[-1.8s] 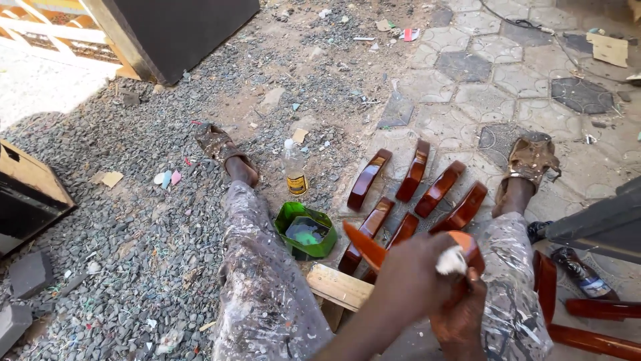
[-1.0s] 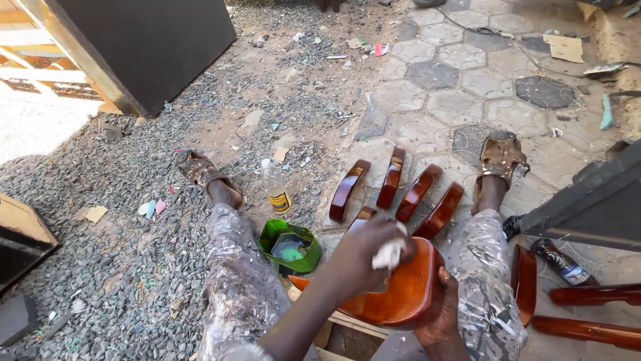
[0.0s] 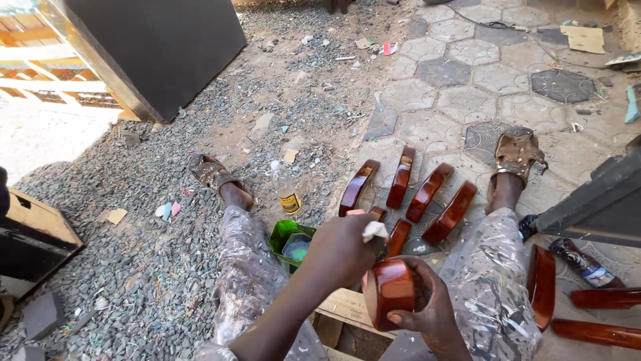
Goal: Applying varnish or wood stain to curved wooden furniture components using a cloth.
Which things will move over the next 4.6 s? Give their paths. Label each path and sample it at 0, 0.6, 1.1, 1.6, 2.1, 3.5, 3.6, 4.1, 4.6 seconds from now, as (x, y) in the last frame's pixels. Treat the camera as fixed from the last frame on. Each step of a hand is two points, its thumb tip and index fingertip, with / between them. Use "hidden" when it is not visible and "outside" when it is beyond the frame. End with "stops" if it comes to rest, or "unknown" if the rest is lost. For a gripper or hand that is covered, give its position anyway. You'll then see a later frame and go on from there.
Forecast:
curved varnished wooden piece: (389, 288) (392, 231) (390, 238) (392, 232) (387, 227) (407, 268) (406, 279) (410, 303) (386, 282)
white cloth polishing pad: (375, 233) (387, 281) (334, 267) (321, 266) (350, 291) (296, 296) (287, 309) (307, 309) (395, 353)
left hand: (380, 246)/(373, 237) (372, 290)/(370, 263) (325, 276)/(323, 256) (322, 274)/(323, 256) (339, 295)/(348, 270) (307, 304)/(307, 272) (301, 302)/(300, 280) (329, 303)/(331, 299) (394, 353)/(400, 315)
right hand: (389, 321)/(394, 262) (374, 313)/(389, 266) (364, 318)/(375, 269) (363, 316)/(368, 273) (359, 322)/(358, 280) (439, 278)/(439, 254) (461, 284)/(445, 271) (482, 322)/(465, 320) (436, 321)/(422, 313)

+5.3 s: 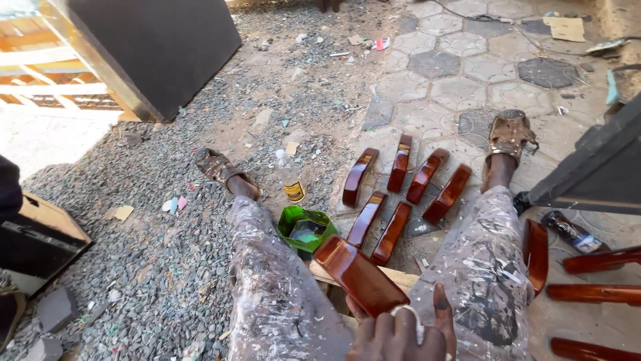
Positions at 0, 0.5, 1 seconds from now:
curved varnished wooden piece: (361, 278) (383, 303) (366, 271)
white cloth polishing pad: (409, 321) (359, 253) hidden
left hand: (428, 302)/(416, 334) (347, 261)/(351, 229) (410, 327)/(416, 316)
right hand: (419, 321)/(435, 283) (443, 295)/(375, 287) (451, 302)/(409, 296)

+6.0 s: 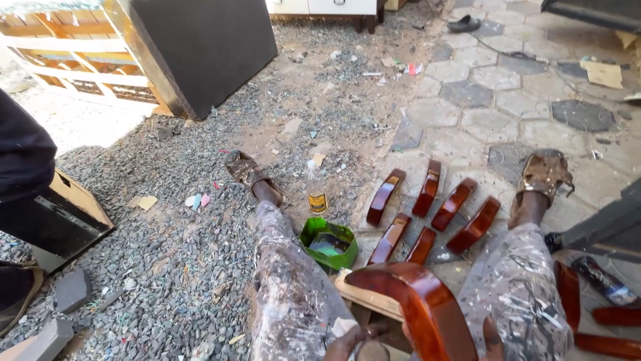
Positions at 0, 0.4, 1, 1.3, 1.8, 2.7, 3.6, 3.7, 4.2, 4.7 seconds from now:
curved varnished wooden piece: hidden (417, 320) (535, 310) outside outside outside outside stops
white cloth polishing pad: (353, 339) (354, 344) (399, 308) (544, 348) outside outside outside outside outside (554, 347)
left hand: (371, 347)/(375, 336) (357, 337)/(392, 318) (415, 316)/(460, 306) (573, 349)/(616, 343) outside outside outside outside outside (540, 327)/(565, 343)

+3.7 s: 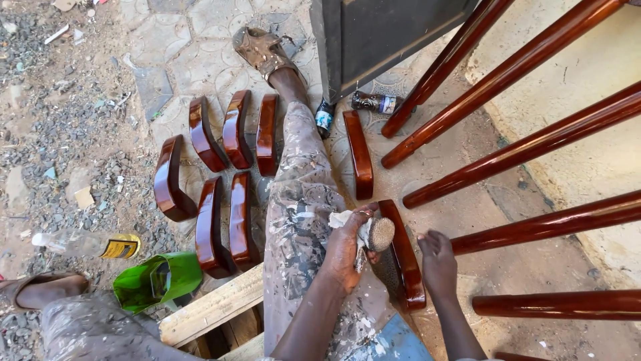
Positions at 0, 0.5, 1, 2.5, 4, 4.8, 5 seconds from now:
white cloth polishing pad: (371, 234) (356, 228) (328, 231) (305, 227) (198, 284) (226, 239) (255, 219)
left hand: (367, 212)/(378, 205) (357, 217)/(360, 212) (313, 222)/(331, 222) (291, 216)/(312, 211) (196, 284)/(203, 265) (191, 253)/(217, 228) (193, 224)/(240, 209)
right hand: (421, 238)/(428, 233) (387, 234)/(382, 230) (374, 230)/(361, 227) (380, 224)/(372, 243) (294, 169)/(283, 173) (311, 238)/(301, 234) (303, 238)/(292, 231)

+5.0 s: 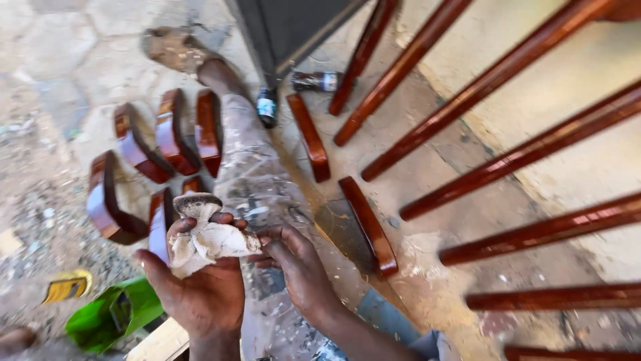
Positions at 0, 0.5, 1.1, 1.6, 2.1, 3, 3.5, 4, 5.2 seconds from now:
white cloth polishing pad: (205, 236) (105, 358) outside outside outside (114, 360) (120, 327) (163, 304) (48, 277)
left hand: (131, 261)/(184, 229) outside/(70, 355) outside outside outside outside/(97, 360) (132, 328)/(141, 310) (196, 309)/(177, 295) (53, 268)/(49, 263)
right hand: (267, 242)/(256, 238) (184, 317)/(187, 309) (177, 328)/(181, 329) (182, 317)/(183, 321) (186, 320)/(191, 319) (179, 303)/(175, 303) (200, 272)/(184, 308) (205, 257)/(169, 286) (102, 204)/(102, 215)

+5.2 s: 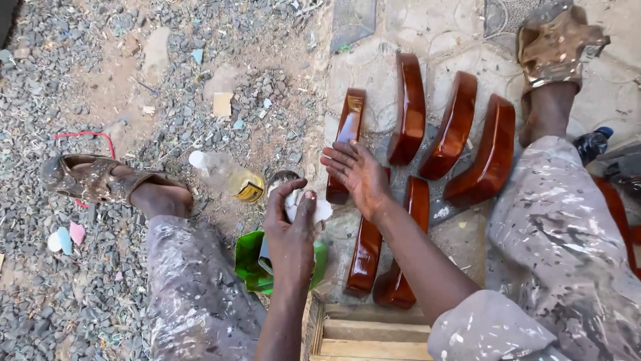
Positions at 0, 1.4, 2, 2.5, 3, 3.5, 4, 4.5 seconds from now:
white cloth polishing pad: (297, 201) (287, 205) (283, 204) (289, 205) (283, 209) (286, 208) stops
left hand: (310, 198)/(304, 184) (296, 205)/(294, 192) (296, 203)/(291, 191) (300, 203)/(298, 191) (294, 207)/(289, 192) (300, 205)/(296, 192) (301, 207)/(298, 194) (304, 206)/(301, 195)
right hand: (356, 142)/(337, 146) (363, 176)/(344, 177) (353, 159)/(335, 165) (377, 139)/(354, 136) (354, 184)/(341, 188) (365, 176)/(341, 184) (370, 168)/(348, 176) (365, 176)/(345, 184)

